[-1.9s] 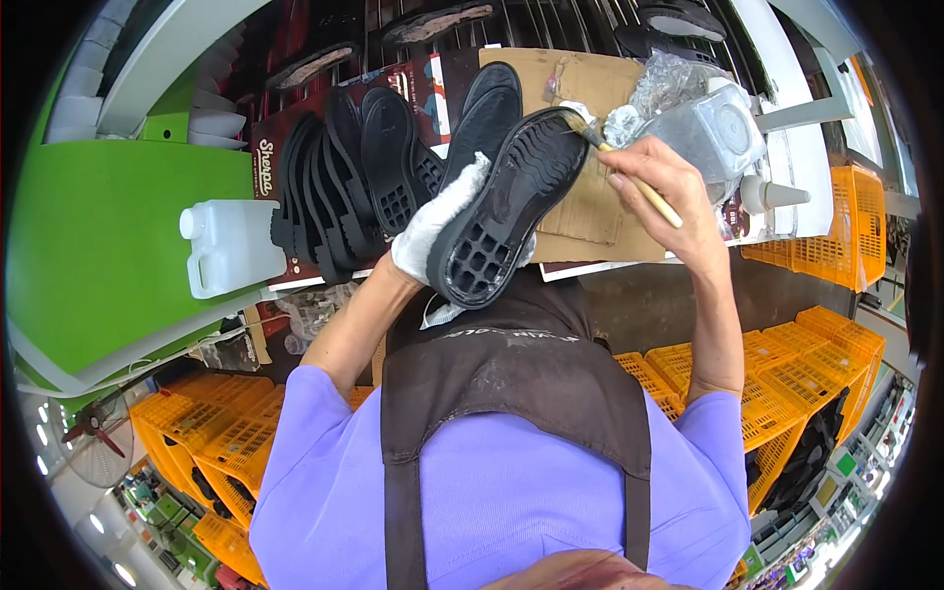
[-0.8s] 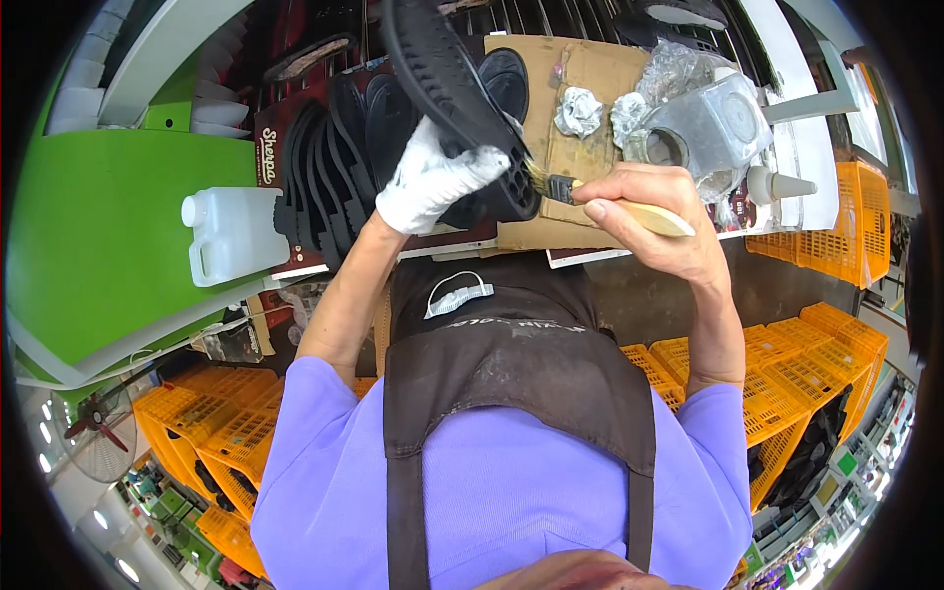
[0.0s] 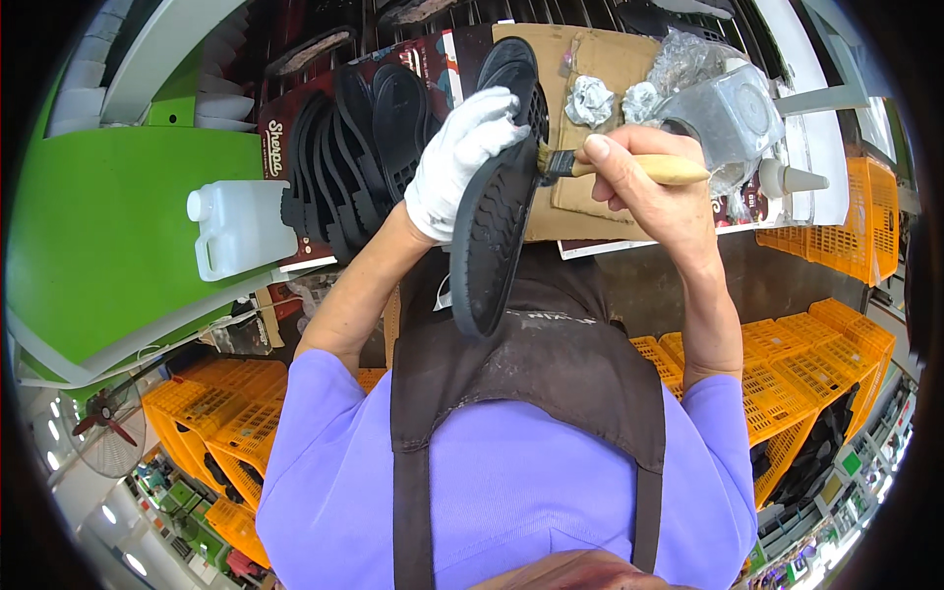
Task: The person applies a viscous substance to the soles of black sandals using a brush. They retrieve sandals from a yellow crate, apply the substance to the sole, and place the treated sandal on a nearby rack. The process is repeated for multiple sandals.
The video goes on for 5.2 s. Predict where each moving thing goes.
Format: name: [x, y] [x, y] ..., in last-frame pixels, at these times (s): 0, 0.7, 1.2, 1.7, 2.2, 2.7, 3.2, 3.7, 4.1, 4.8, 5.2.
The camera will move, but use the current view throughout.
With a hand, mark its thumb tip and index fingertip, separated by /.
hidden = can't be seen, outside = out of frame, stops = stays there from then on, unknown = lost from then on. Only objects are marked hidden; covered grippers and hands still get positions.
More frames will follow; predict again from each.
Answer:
wooden-handled paintbrush: [619, 167] [653, 161] [607, 168] [634, 145] [625, 188] [552, 245] [599, 175] [609, 110] [532, 233] [552, 206] [566, 223]
black rubber sandal sole: [499, 214] [475, 112] [525, 193] [534, 191] [531, 171] [505, 173] [510, 184] [508, 174] [495, 160] [492, 142] [474, 128]
left hand: [509, 168]/[515, 128] [508, 178]/[514, 125] [469, 161]/[538, 181] [531, 209]/[533, 162] [526, 206]/[519, 127] [445, 145]/[503, 145] [465, 158]/[520, 164] [467, 165]/[512, 170] [435, 137]/[486, 126] [446, 141]/[496, 143] [435, 123]/[494, 120]
right hand: [586, 145]/[589, 168] [673, 162]/[641, 156] [603, 193]/[590, 168] [620, 137]/[617, 127] [598, 168]/[600, 196] [562, 265]/[536, 248] [578, 184]/[576, 162] [591, 100]/[581, 112] [538, 255]/[511, 235] [542, 206]/[530, 188] [565, 227]/[546, 212]

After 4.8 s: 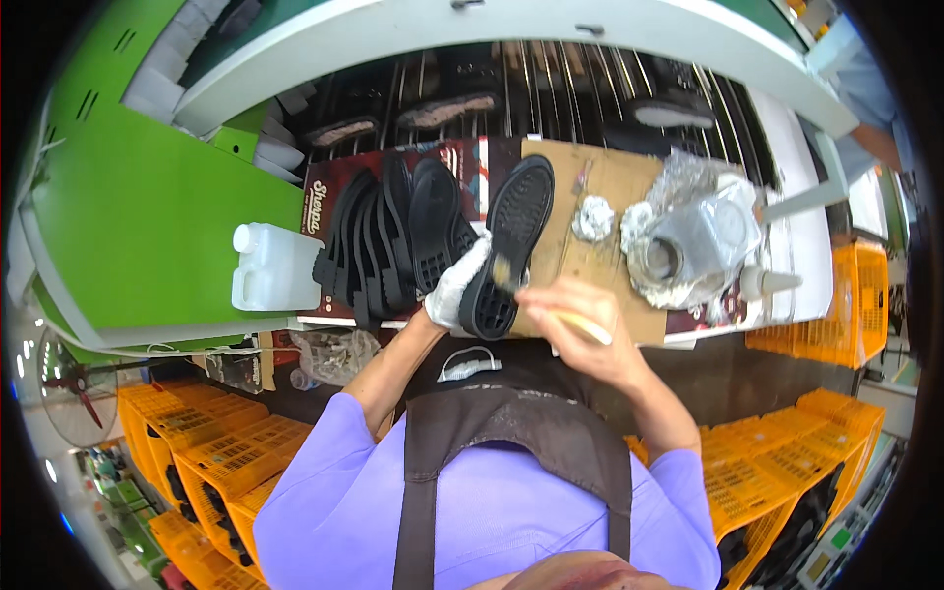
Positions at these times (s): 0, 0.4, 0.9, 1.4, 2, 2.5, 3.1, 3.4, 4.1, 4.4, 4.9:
wooden-handled paintbrush: [549, 307] [558, 321] [655, 281] [650, 281] [666, 302] [681, 308] [705, 312] [703, 276] [691, 291] [689, 282] [709, 292]
black rubber sandal sole: [507, 246] [496, 234] outside hidden hidden hidden hidden hidden hidden hidden hidden
black rubber sandal sole: [643, 142] [643, 142] [643, 142] [643, 142] [643, 142] [633, 144] [570, 113] [487, 275] [489, 306] [466, 270] [491, 214]
left hand: [470, 240]/[511, 248] [465, 225]/[513, 229] outside [404, 126]/[411, 103] [575, 225]/[553, 169] [603, 130]/[577, 131] [510, 67]/[516, 66] [473, 169]/[477, 169] [458, 369]/[513, 337] [479, 365]/[508, 281] [567, 257]/[567, 219]
right hand: [541, 306]/[534, 291] [557, 324]/[544, 311] [667, 285]/[653, 269] [655, 286]/[645, 273] [666, 302]/[659, 289] [677, 310]/[674, 298] [702, 310]/[700, 298] [701, 268]/[698, 268] [680, 275]/[678, 281] [679, 282]/[681, 276] [708, 293]/[705, 286]

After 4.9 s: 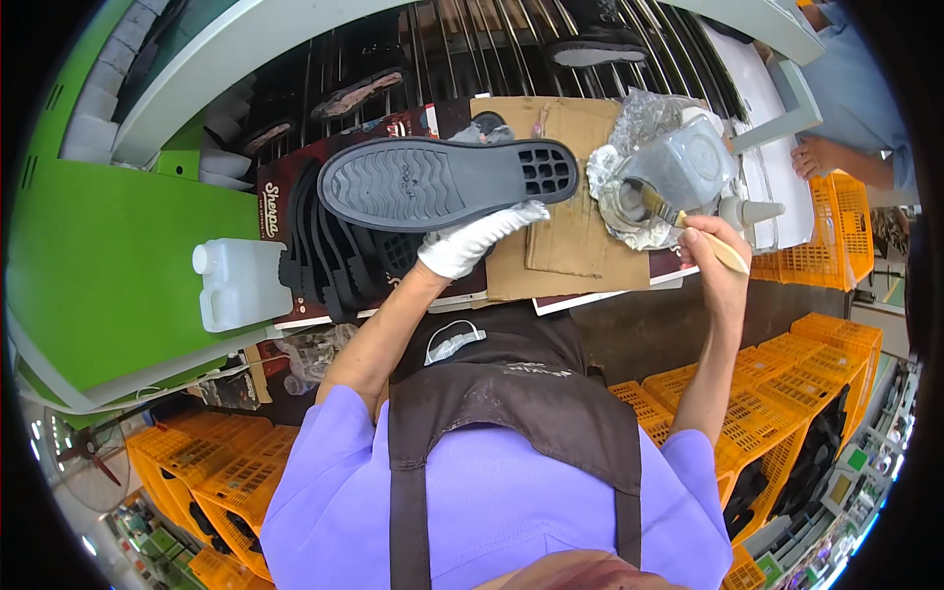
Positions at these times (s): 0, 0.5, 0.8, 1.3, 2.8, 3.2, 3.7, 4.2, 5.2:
wooden-handled paintbrush: [690, 230] [629, 241] [612, 234] [577, 240] [539, 245] [558, 217] [582, 179] [578, 183] [534, 239]
black rubber sandal sole: [447, 181] [473, 203] [481, 216] [484, 218] [507, 217] [527, 241] [522, 236] [510, 236] [484, 214]
left hand: [535, 213]/[529, 173] [573, 215]/[564, 178] [568, 220]/[567, 192] [548, 234]/[553, 216] [567, 280]/[567, 265] [556, 322]/[567, 291] [511, 325]/[523, 303] [492, 277]/[514, 264] [430, 183]/[495, 183]
right hand: [690, 231]/[685, 224] [621, 280]/[631, 218] [581, 262]/[609, 211] [549, 260]/[572, 214] [513, 265]/[524, 225] [542, 226]/[539, 190] [569, 182]/[563, 158] [558, 185]/[560, 168] [514, 250]/[515, 223]

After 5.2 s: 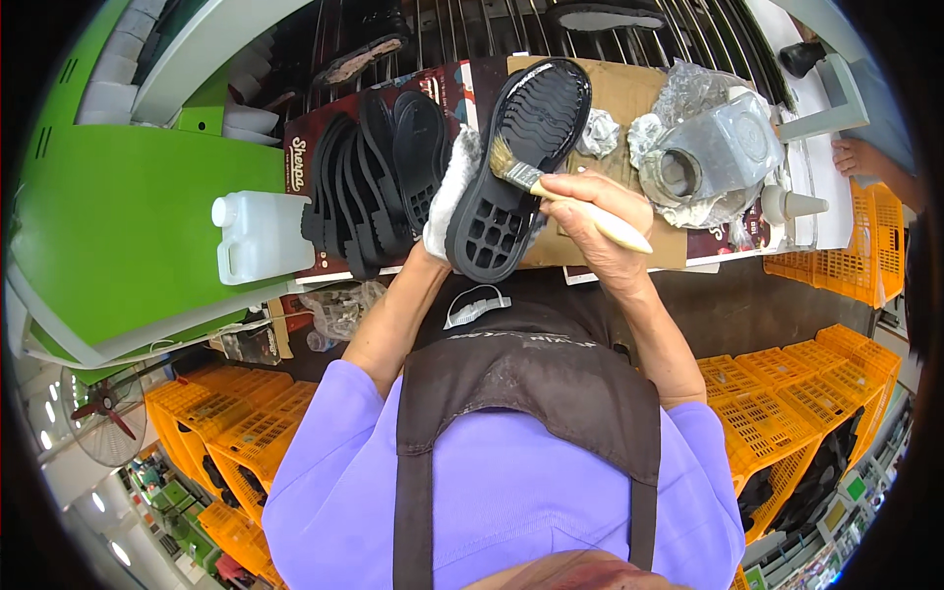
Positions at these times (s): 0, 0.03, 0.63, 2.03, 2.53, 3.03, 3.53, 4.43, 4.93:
wooden-handled paintbrush: [568, 201] [567, 201] [553, 235] [573, 235] [628, 229] [655, 193] [608, 227] [539, 311] [608, 134]
black rubber sandal sole: [516, 171] [515, 169] [497, 155] [534, 250] [521, 211] [526, 227] [517, 203] [508, 192] [507, 202]
left hand: [460, 136]/[529, 140] [460, 135]/[530, 140] [444, 126]/[516, 127] [517, 210]/[552, 220] [490, 156]/[548, 209] [490, 169]/[542, 187] [483, 182]/[534, 184] [474, 171]/[524, 180] [468, 192]/[521, 199]
right hand: [546, 210]/[549, 182] [544, 212]/[547, 184] [532, 246]/[531, 220] [595, 267]/[568, 246] [630, 260]/[610, 242] [639, 201]/[628, 183] [596, 226]/[584, 212] [522, 331]/[508, 313] [584, 129]/[578, 114]

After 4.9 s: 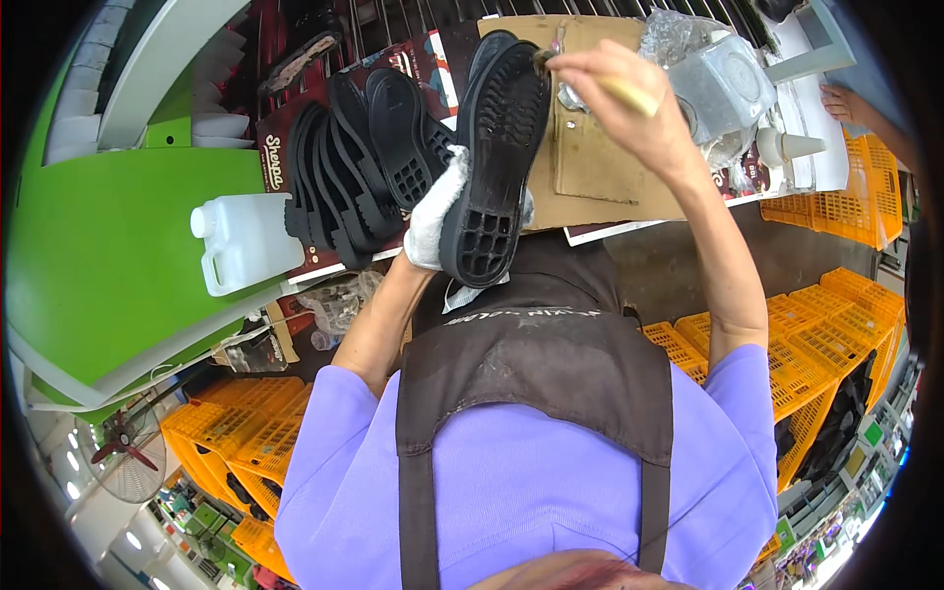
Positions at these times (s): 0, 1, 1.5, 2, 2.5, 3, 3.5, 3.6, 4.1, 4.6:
wooden-handled paintbrush: [596, 81] [582, 153] [759, 158] [712, 176] [717, 181] [689, 128] [715, 165] [724, 163] [712, 167] [734, 171]
black rubber sandal sole: [497, 165] [499, 137] outside hidden hidden hidden hidden hidden hidden hidden
black rubber sandal sole: [479, 77] [479, 77] [479, 77] [479, 77] [489, 106] [440, 102] [542, 120] [548, 119] [526, 109] [515, 99]
left hand: [453, 159]/[511, 160] [457, 127]/[512, 130] outside outside [517, 153]/[452, 100] [403, 101]/[484, 87] [516, 99]/[550, 102] [505, 94]/[557, 97] [543, 139]/[542, 83] [591, 136]/[547, 58]
right hand: [570, 77]/[562, 63] [568, 164]/[549, 150] [771, 167]/[757, 145] [717, 181]/[706, 158] [705, 178]/[703, 161] [675, 123]/[682, 121] [698, 150]/[700, 152] [710, 152]/[708, 152] [713, 177]/[705, 162] [737, 165]/[735, 158]

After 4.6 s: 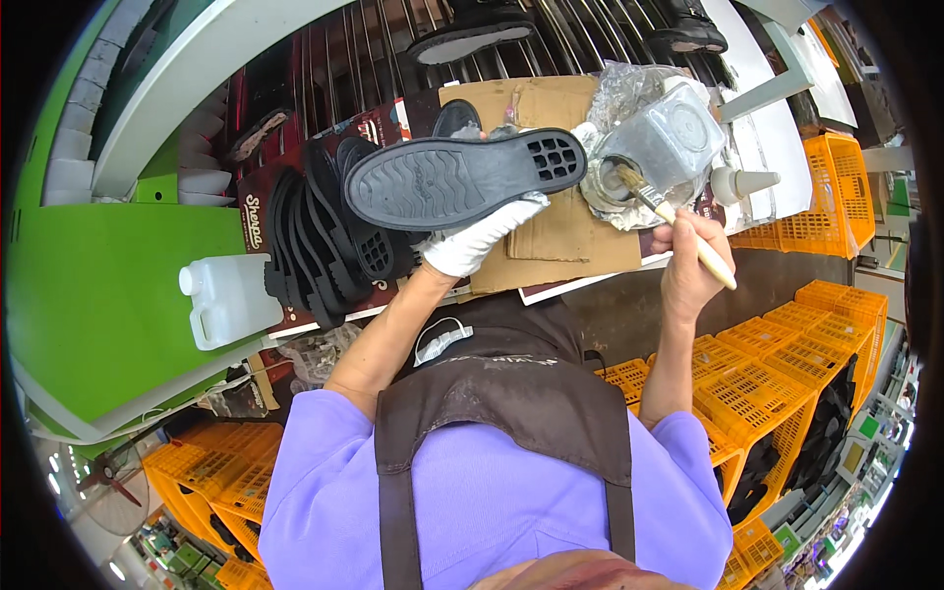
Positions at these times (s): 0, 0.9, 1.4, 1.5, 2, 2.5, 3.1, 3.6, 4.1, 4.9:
wooden-handled paintbrush: [676, 226] [591, 238] [558, 248] [553, 249] [536, 254] [518, 265] [524, 254] [532, 236] [543, 190] [530, 206]
black rubber sandal sole: [465, 178] [493, 209] [492, 208] [491, 207] [499, 207] [517, 211] [516, 229] [525, 251] [515, 250] [482, 240]
left hand: [535, 208]/[494, 135] [563, 227]/[550, 163] [562, 231]/[550, 165] [556, 236]/[546, 170] [550, 243]/[542, 199] [551, 266]/[547, 244] [552, 282]/[545, 267] [541, 314]/[557, 278] [505, 322]/[530, 286] [463, 244]/[501, 239]
right hand: [678, 220]/[677, 213] [555, 257]/[583, 214] [525, 272]/[549, 222] [517, 274]/[541, 224] [512, 277]/[523, 226] [486, 295]/[501, 243] [502, 278]/[507, 239] [520, 257]/[515, 226] [531, 199]/[519, 182] [520, 213]/[510, 201]

